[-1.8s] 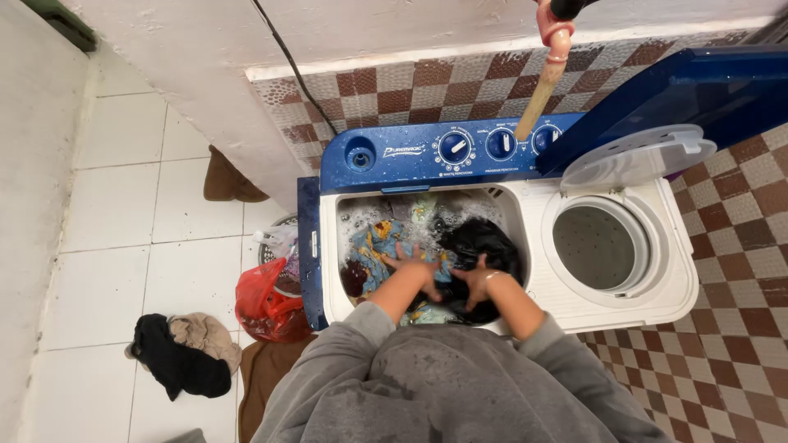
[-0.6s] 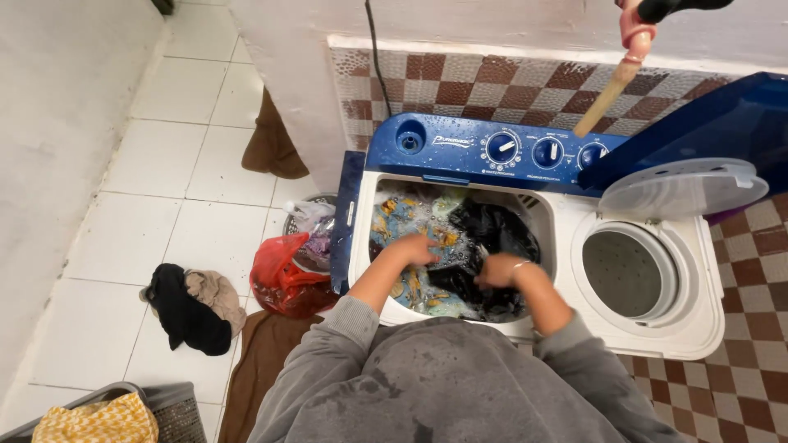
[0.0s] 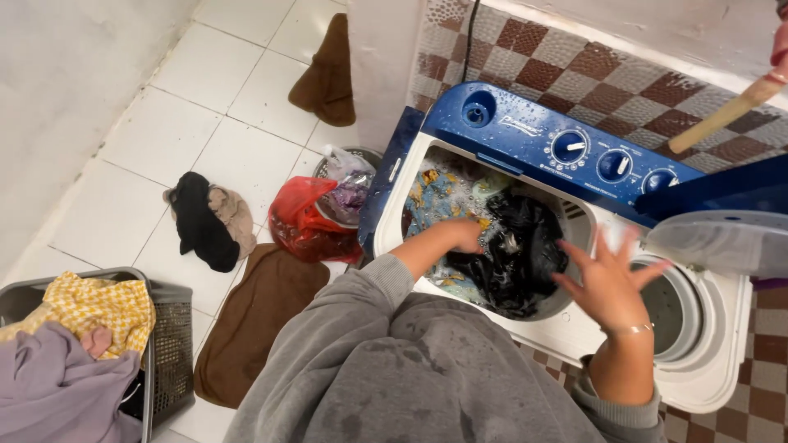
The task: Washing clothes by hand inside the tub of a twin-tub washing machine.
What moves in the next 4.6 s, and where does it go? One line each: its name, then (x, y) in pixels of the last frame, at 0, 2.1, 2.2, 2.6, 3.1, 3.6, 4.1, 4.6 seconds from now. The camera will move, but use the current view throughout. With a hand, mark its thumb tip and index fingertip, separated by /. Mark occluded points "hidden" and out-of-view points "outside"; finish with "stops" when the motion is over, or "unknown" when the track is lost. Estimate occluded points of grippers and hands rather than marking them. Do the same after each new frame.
light green printed garment: (458, 287) (458, 287) (458, 287) (458, 287) (458, 242) (541, 193) (646, 138) (646, 138)
blue garment with yellow print: (443, 212) (468, 198) (462, 202) (463, 180) (457, 168) (469, 169) stops
black garment: (517, 252) (517, 252) (517, 252) (525, 237) (519, 251) (522, 232) (521, 244) (529, 229)
left hand: (483, 255)/(471, 242) (480, 203)/(480, 204) (488, 207)/(490, 206) (469, 265)/(475, 244) (457, 220)/(455, 215) (482, 185)/(487, 167) (456, 285)/(469, 286) (472, 212)/(500, 186)

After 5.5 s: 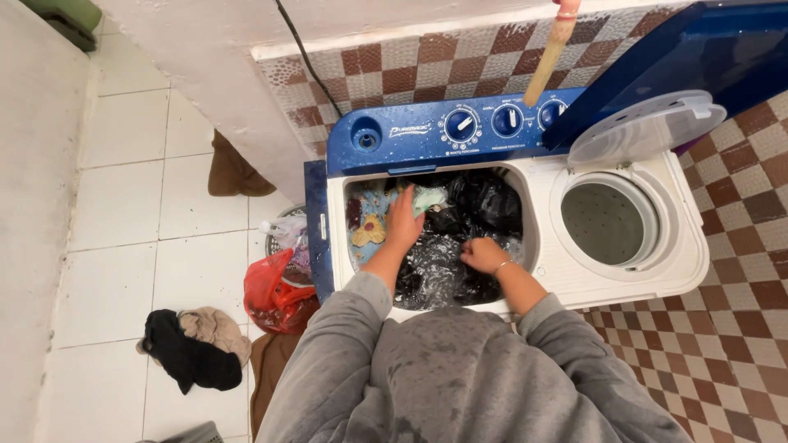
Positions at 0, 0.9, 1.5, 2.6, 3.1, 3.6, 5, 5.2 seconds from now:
light green printed garment: (427, 199) (414, 216) (483, 218) (463, 231) (431, 238) (492, 224) (500, 252) (497, 255)
black garment: (480, 209) (414, 200) stops
left hand: (422, 213)/(416, 195) (398, 150)/(403, 146) (390, 166)/(391, 165) (409, 209)/(410, 199) (436, 209)/(441, 209) (475, 247)/(471, 221) (479, 254)/(471, 217) (461, 250)/(465, 215)
right hand: (461, 256)/(467, 256) (475, 179)/(469, 175) (537, 155)/(538, 146) (472, 212)/(469, 202) (464, 226)/(459, 221) (483, 194)/(468, 196) (485, 191)/(465, 187) (481, 194)/(461, 192)

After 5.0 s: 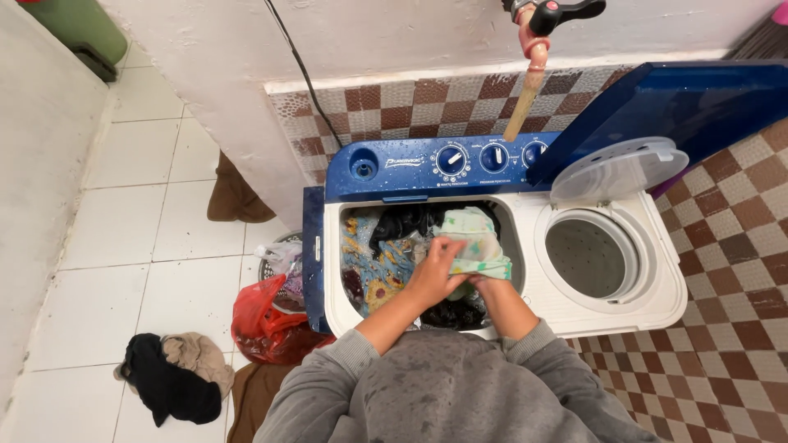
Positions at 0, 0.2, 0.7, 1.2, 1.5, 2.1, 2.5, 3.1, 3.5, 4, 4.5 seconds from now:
light green printed garment: (473, 244) (472, 242) (473, 252) (467, 250) (443, 251) (421, 244) (418, 236) (438, 251) (419, 249) (456, 234) (458, 244)
left hand: (470, 275)/(463, 240) (453, 271)/(457, 238) (450, 275)/(454, 269) (470, 289)/(473, 279) (428, 240)/(431, 232) (405, 221)/(416, 223) (387, 218)/(403, 211) (414, 238)/(419, 224) (432, 226)/(435, 224) (465, 265)/(447, 243) (478, 281)/(488, 273)
right hand: (477, 217)/(458, 213) (473, 219)/(455, 217) (455, 238)/(456, 233) (466, 214)/(439, 221) (439, 237)/(435, 220) (466, 229)/(471, 218) (452, 226)/(442, 223) (440, 237)/(440, 223) (461, 215)/(464, 225) (446, 215)/(434, 215) (441, 234)/(436, 210)

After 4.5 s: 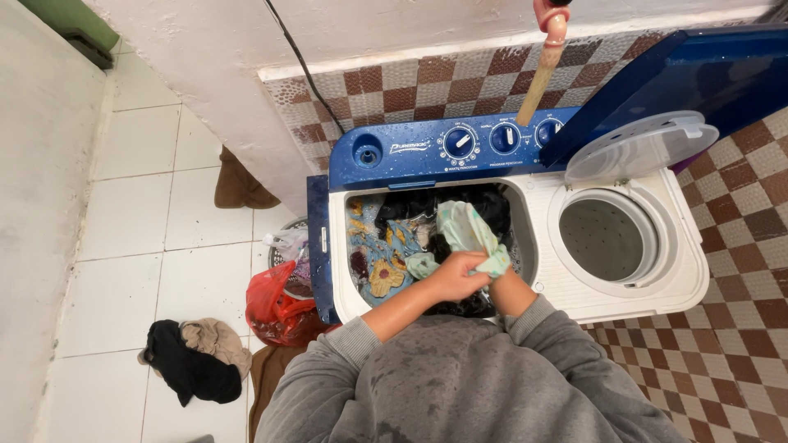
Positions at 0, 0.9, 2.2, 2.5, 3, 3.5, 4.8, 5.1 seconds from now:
light green printed garment: (469, 237) (456, 248) (455, 246) (434, 246) (478, 231) (446, 244) (449, 246) (452, 253)
left hand: (491, 276)/(501, 267) (451, 246)/(456, 239) (479, 281)/(483, 274) (418, 221)/(422, 221) (382, 217)/(383, 214) (440, 246)/(443, 221) (436, 318)/(429, 307) (446, 291)/(435, 281)
right hand: (452, 227)/(446, 203) (466, 226)/(463, 219) (470, 209)/(441, 212) (448, 240)/(445, 227) (586, 196)/(582, 194) (457, 268)/(453, 243) (471, 277)/(451, 250) (472, 252)/(466, 239)

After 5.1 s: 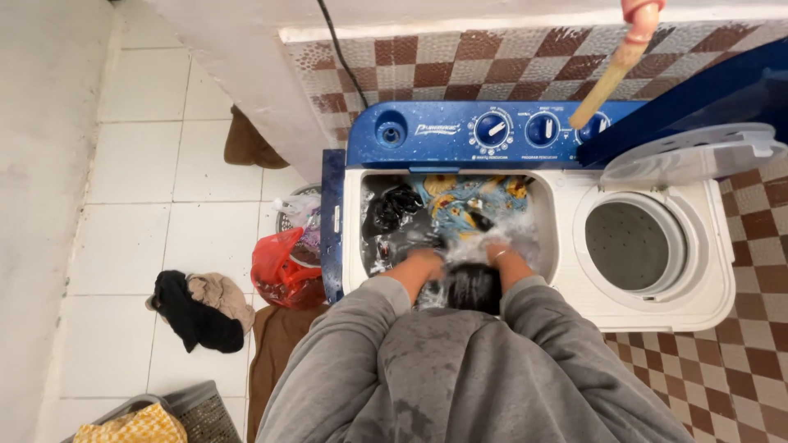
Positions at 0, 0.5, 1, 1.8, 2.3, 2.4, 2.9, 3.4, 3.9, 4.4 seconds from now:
light green printed garment: (462, 252) (449, 327) stops
blue garment with yellow print: (470, 202) (452, 217) (450, 248) (487, 286) (451, 259) (453, 267) (462, 270) (505, 278) (525, 275) (482, 243)
left hand: (447, 279)/(437, 267) (439, 212)/(434, 207) (467, 289)/(469, 279) (381, 235)/(385, 220) (447, 310)/(452, 291) (445, 321)/(458, 299) (393, 230)/(400, 212) (421, 260)/(409, 235) (405, 177)/(409, 188) (462, 114)/(482, 112)
right hand: (479, 244)/(474, 229) (480, 280)/(483, 272) (474, 247)/(456, 228) (590, 206)/(579, 191) (469, 308)/(456, 254) (461, 302)/(446, 260) (521, 226)/(520, 213) (586, 198)/(577, 189) (661, 200)/(660, 180) (440, 239)/(473, 222)

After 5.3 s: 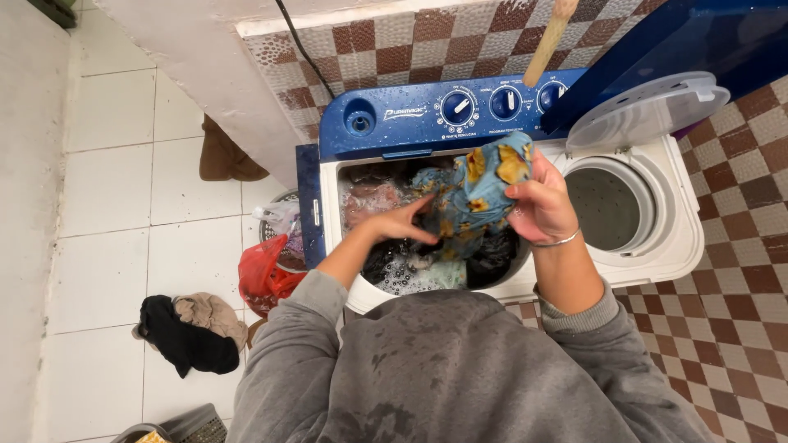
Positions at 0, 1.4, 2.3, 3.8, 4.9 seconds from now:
blue garment with yellow print: (478, 191) (411, 206) (435, 204) (431, 212) (385, 138)
left hand: (427, 241)/(435, 206) (395, 196)/(409, 182) (386, 186)/(387, 184) (413, 171)/(420, 180) (365, 110)/(380, 93)
right hand: (506, 190)/(497, 143) (427, 208)/(434, 174) (489, 171)/(496, 166) (440, 201)/(446, 184) (403, 230)/(422, 170)

